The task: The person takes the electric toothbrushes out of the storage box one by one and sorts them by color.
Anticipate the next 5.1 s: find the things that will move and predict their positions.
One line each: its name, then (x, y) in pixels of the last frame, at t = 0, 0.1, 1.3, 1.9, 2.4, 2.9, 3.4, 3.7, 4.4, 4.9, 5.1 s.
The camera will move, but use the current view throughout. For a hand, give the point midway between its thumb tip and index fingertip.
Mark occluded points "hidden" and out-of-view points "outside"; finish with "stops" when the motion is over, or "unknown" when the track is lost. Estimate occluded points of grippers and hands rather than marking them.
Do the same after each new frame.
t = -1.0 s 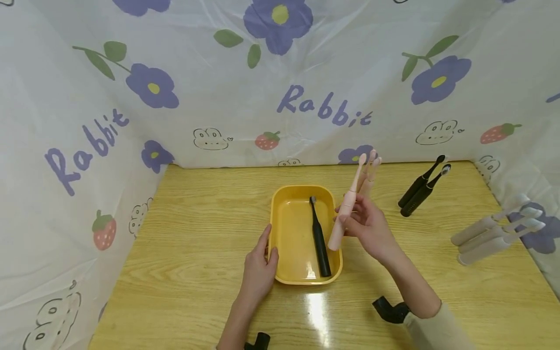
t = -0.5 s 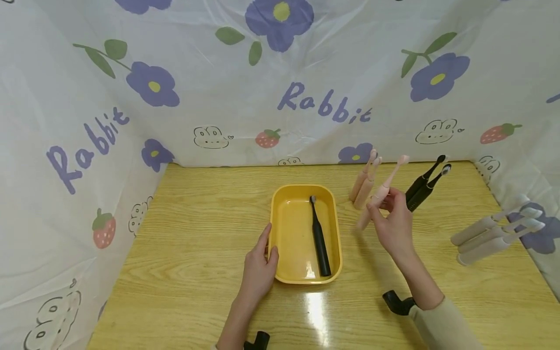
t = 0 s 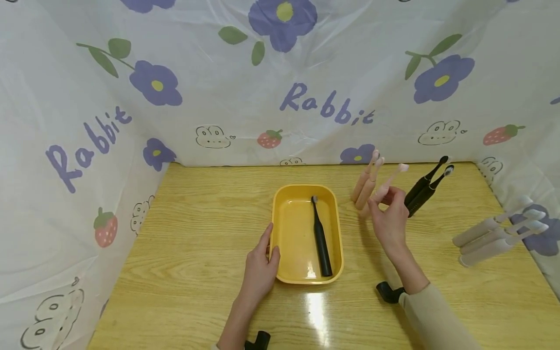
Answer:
black electric toothbrush: (320, 238) (320, 238) (320, 238) (320, 238) (315, 239) (299, 243) (297, 240) (298, 233) (332, 213) (398, 207) (413, 207)
right hand: (367, 194) (366, 193) (370, 190) (322, 201) (299, 220) (286, 236) (284, 232) (286, 227) (322, 210) (386, 207) (400, 206)

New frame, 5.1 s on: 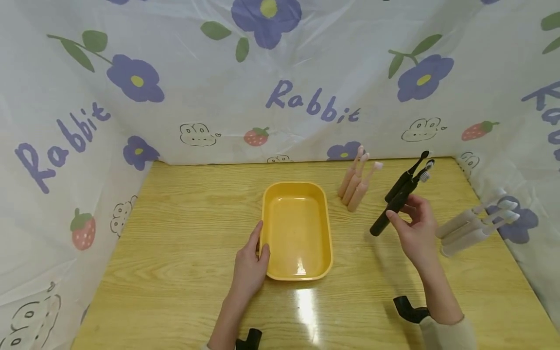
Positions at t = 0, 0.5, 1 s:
black electric toothbrush: (396, 203) (413, 200) (412, 196)
right hand: (384, 203) (403, 197) (401, 194)

